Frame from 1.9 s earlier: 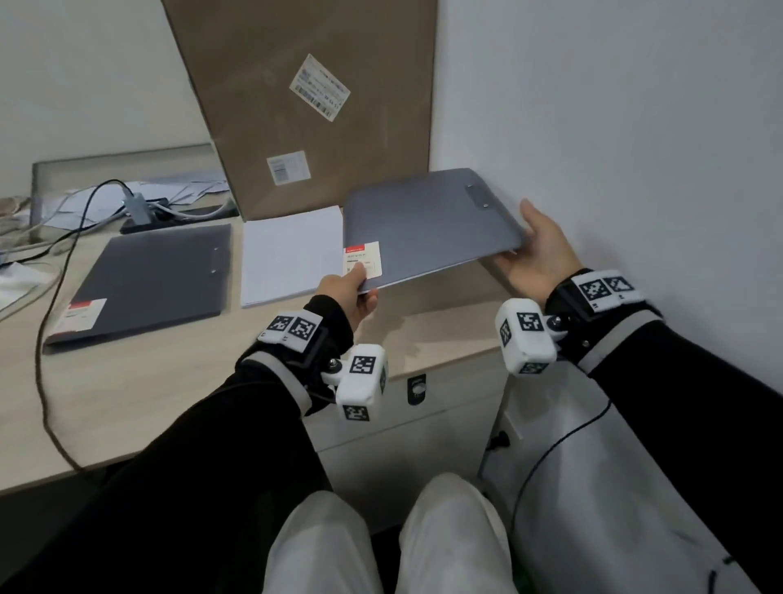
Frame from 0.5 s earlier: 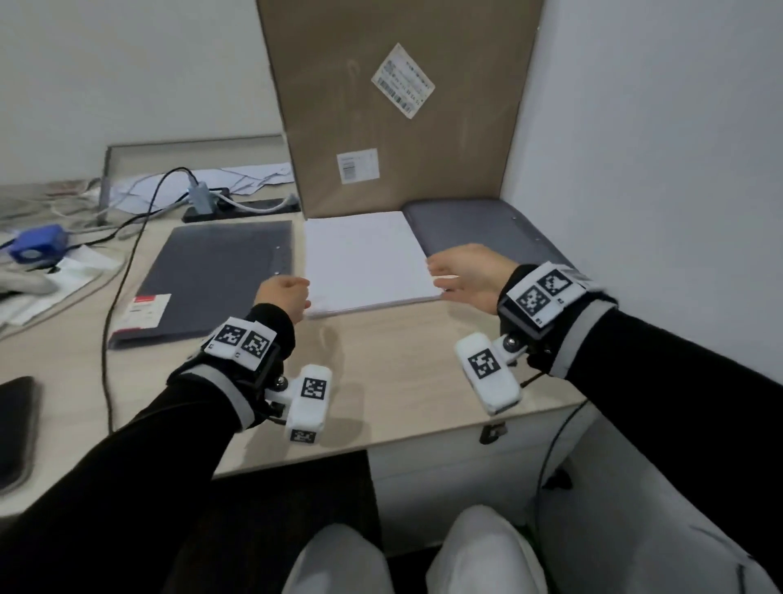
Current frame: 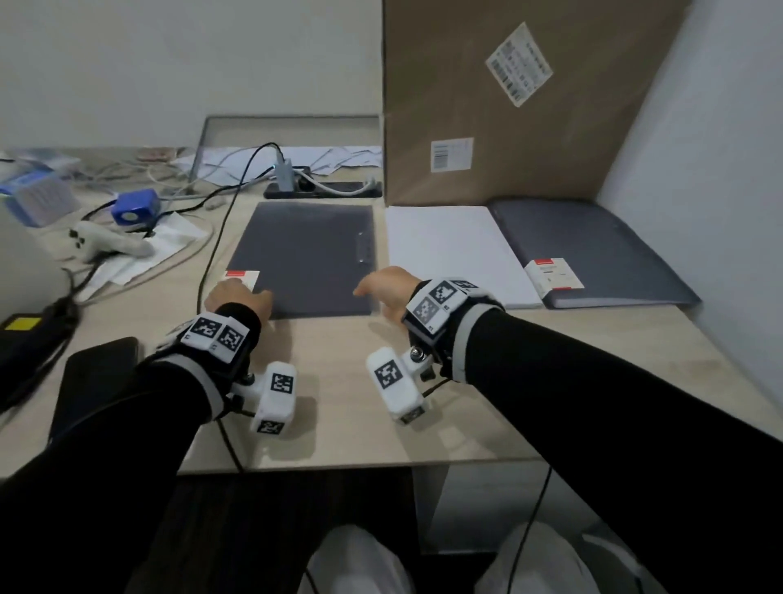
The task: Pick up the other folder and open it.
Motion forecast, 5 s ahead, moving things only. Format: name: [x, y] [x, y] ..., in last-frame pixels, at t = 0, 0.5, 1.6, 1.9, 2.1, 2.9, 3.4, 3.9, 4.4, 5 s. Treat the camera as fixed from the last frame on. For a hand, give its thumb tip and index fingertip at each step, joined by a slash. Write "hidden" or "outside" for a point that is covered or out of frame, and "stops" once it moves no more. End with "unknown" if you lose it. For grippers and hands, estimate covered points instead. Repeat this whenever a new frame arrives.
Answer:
grey plastic folder: [306, 257] [313, 260] [320, 247] [314, 249] [301, 255] [276, 224] [514, 348] [577, 420] [584, 429] [564, 476]
left hand: [266, 295]/[243, 297] [251, 270]/[240, 288] [279, 286]/[234, 277] [240, 272]/[248, 254] [211, 253]/[224, 241] [222, 248]/[235, 238] [437, 379]/[459, 403] [489, 488]/[496, 562] [552, 409]/[554, 414] [556, 478]/[544, 426]
right hand: [355, 290]/[367, 289] [361, 272]/[367, 258] [372, 231]/[367, 183] [364, 222]/[356, 183] [357, 174]/[360, 186] [477, 295]/[486, 297] outside/[771, 359] outside outside outside

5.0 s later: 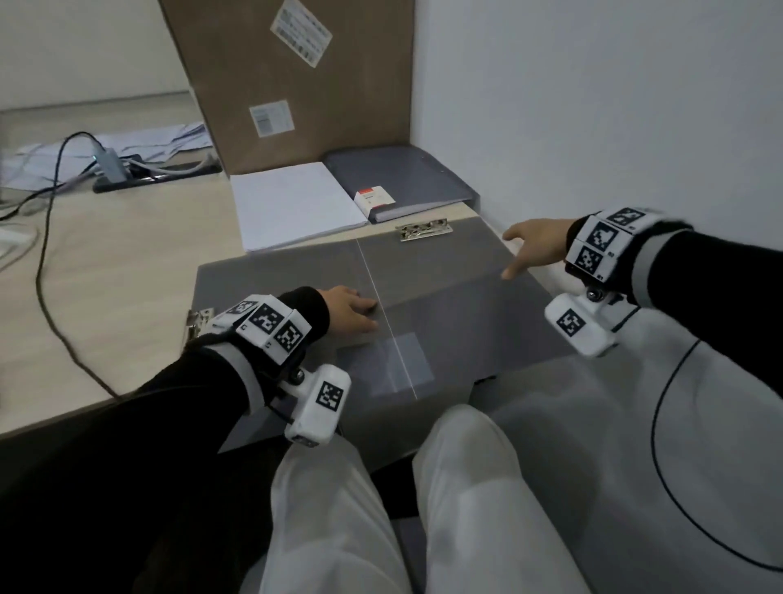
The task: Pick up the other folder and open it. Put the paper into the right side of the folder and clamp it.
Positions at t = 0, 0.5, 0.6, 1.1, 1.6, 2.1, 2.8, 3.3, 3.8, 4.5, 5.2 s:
grey plastic folder: [385, 321] [392, 324] [402, 319] [407, 312] [407, 312] [407, 312] [425, 299] [402, 318] [408, 320] [410, 323] [422, 323]
left hand: [377, 321]/[372, 298] [392, 299]/[382, 265] [398, 300]/[387, 261] [404, 295]/[394, 259] [404, 294]/[394, 258] [404, 293]/[394, 257] [353, 255]/[355, 238] [266, 347]/[256, 293] [265, 356]/[257, 299] [239, 288]/[233, 292] [253, 217]/[231, 217]
right hand: [501, 271]/[511, 233] [435, 281]/[443, 243] [441, 275]/[448, 241] [401, 248]/[400, 218] [408, 228]/[409, 217] [453, 225]/[460, 234] [457, 277]/[458, 245] [353, 323]/[348, 266] [358, 330]/[345, 269] [352, 334]/[339, 274] [339, 222]/[341, 192]

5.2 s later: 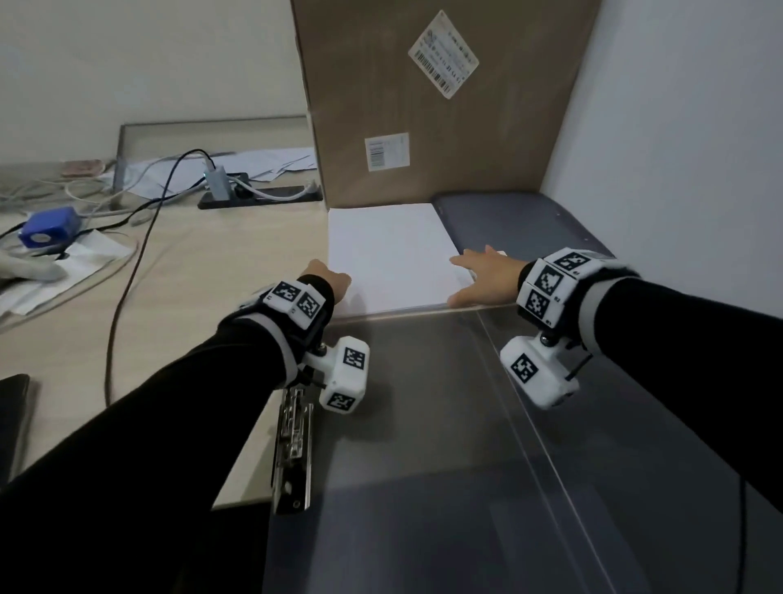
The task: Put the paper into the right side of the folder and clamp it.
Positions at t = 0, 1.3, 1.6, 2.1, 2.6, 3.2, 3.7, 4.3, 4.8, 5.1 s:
grey plastic folder: [532, 441] [532, 441] [532, 441] [532, 441] [532, 441] [494, 460] [425, 500] stops
stack of white paper: [391, 256] [394, 243] [397, 196] [440, 225] [579, 251] [670, 348] [560, 408] [564, 536] [562, 487] [559, 486]
left hand: [344, 276]/[319, 268] [327, 255]/[321, 254] [314, 253]/[325, 236] [372, 300]/[376, 287] [425, 322]/[417, 302] [498, 458]/[500, 411] [446, 372]/[459, 393] [464, 475]/[451, 461] [471, 446]/[428, 387] [468, 455]/[428, 389]
right hand: [447, 300]/[454, 258] [459, 253]/[472, 267] [452, 221]/[448, 228] [490, 294]/[483, 272] [629, 304]/[621, 299] [737, 412]/[723, 397] [627, 453]/[605, 440] [672, 534]/[682, 537] [679, 499]/[684, 500] [672, 481]/[676, 482]

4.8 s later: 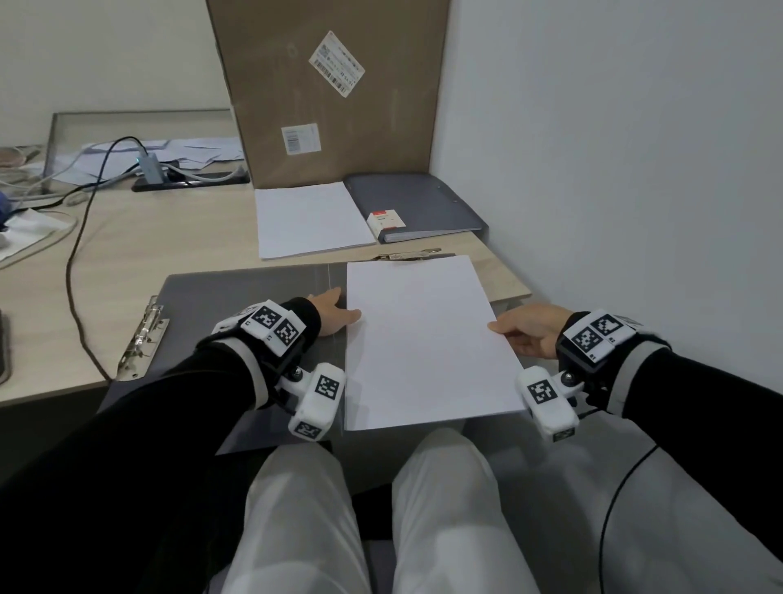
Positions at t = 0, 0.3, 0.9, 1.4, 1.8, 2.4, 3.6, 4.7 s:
stack of white paper: [423, 337] [421, 338] [417, 338] [414, 337] [416, 340] [420, 345] [424, 365] [424, 365]
left hand: [360, 311]/[334, 288] [358, 316]/[333, 288] [354, 324]/[338, 288] [353, 329]/[336, 288] [349, 329]/[333, 312] [351, 328]/[333, 294] [412, 221]/[412, 225] [344, 236]/[340, 227]
right hand: [488, 331]/[489, 330] [485, 323]/[486, 321] [484, 323]/[484, 323] [478, 326]/[484, 328] [480, 326]/[484, 326] [432, 290]/[449, 257] [430, 302]/[447, 266] [432, 262]/[445, 271]

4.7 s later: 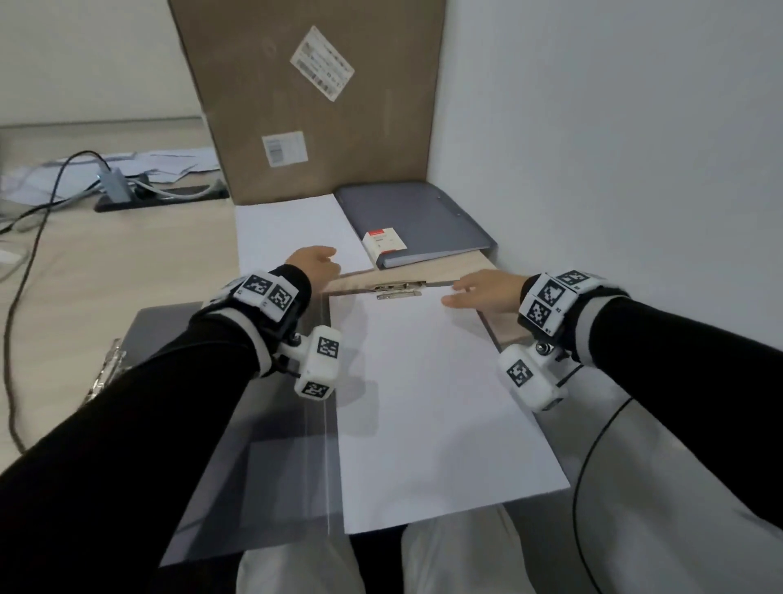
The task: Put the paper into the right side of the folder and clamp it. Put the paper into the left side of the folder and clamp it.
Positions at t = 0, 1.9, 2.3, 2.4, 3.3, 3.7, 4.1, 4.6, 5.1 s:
grey plastic folder: [322, 410] [306, 417] [351, 381] [361, 374] [365, 316] [352, 322] [346, 324] [343, 326] [343, 317]
stack of white paper: [294, 233] [388, 298] [450, 297] [453, 291] [282, 355] [266, 360] [257, 370] [258, 383] [268, 383]
left hand: [338, 268]/[333, 255] [274, 366]/[278, 338] [340, 399]/[336, 348] [353, 386]/[345, 339] [148, 382]/[141, 358] [156, 390]/[148, 363] [159, 395]/[158, 356] [157, 404]/[182, 368] [174, 416]/[163, 348]
right hand: [442, 298]/[455, 304] [435, 324]/[441, 315] [501, 333]/[504, 322] [505, 327]/[509, 317] [353, 346]/[376, 372] [331, 374]/[346, 365] [328, 366]/[345, 379] [332, 379]/[346, 396] [321, 379]/[346, 358]

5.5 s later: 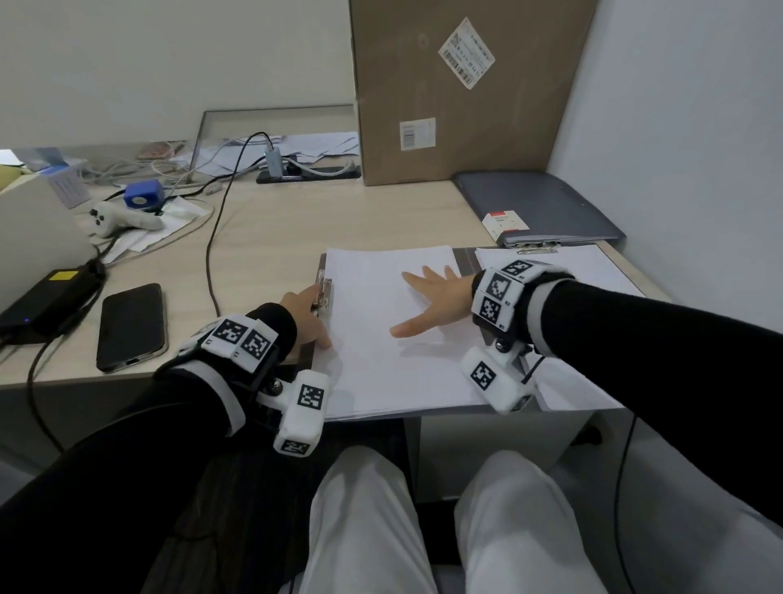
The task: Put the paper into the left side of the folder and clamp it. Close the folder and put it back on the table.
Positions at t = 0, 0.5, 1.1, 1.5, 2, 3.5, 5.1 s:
grey plastic folder: [469, 267] [470, 274] [470, 274] [470, 274] [469, 269] [477, 308] [537, 194]
stack of white paper: [399, 331] [390, 333] [390, 333] [390, 333] [390, 333] [399, 254] hidden
left hand: [327, 342]/[318, 284] [333, 285]/[316, 264] [311, 300]/[318, 282] [332, 339]/[324, 292] [317, 334]/[316, 306] [350, 236]/[332, 223] [490, 231]/[498, 233]
right hand: [394, 332]/[409, 270] [395, 360]/[404, 288] [394, 360]/[403, 289] [396, 360]/[403, 289] [393, 335]/[405, 285] [670, 280]/[690, 261] [639, 191]/[631, 172]

